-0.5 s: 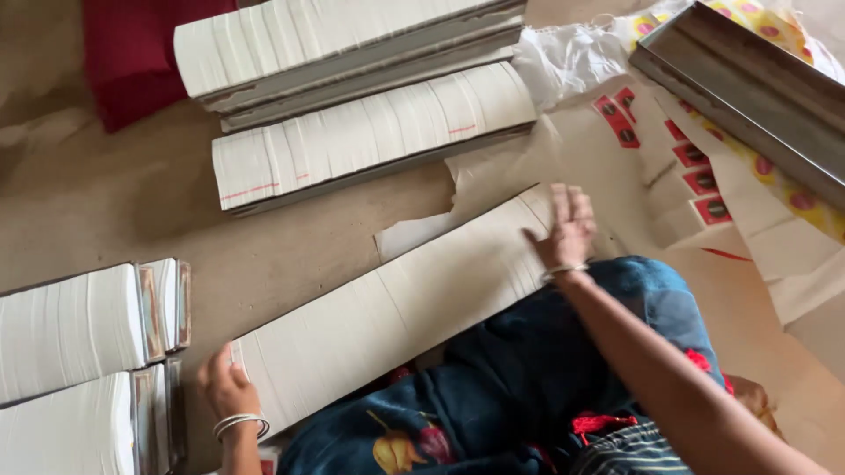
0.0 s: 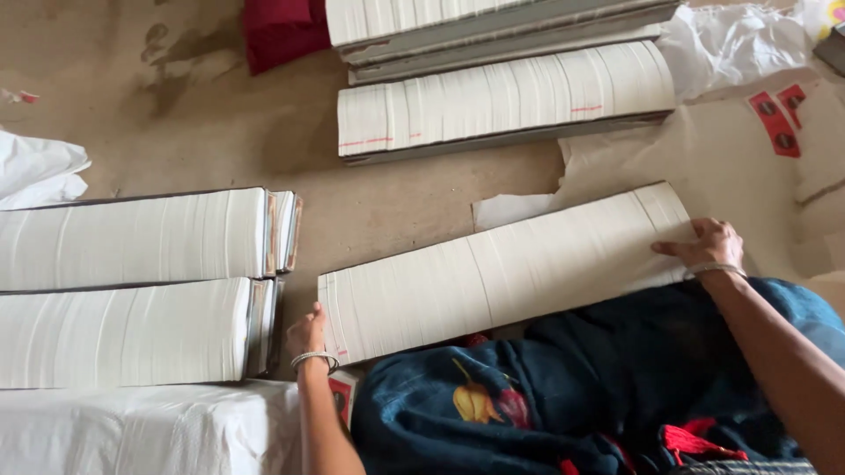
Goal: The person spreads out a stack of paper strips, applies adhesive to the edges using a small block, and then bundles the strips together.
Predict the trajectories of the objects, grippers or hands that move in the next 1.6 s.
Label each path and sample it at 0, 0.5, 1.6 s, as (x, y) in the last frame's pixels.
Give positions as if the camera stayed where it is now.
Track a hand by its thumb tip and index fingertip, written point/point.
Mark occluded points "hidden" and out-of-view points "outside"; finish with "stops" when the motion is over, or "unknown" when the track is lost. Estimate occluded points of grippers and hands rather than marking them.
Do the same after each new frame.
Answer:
long tray of white paper strips: (508, 274) (486, 277) (570, 251)
left hand: (323, 297)/(321, 312) (360, 311)/(322, 311) (679, 259)/(717, 212)
right hand: (653, 245)/(688, 225) (650, 257)/(705, 229) (648, 269)/(687, 236)

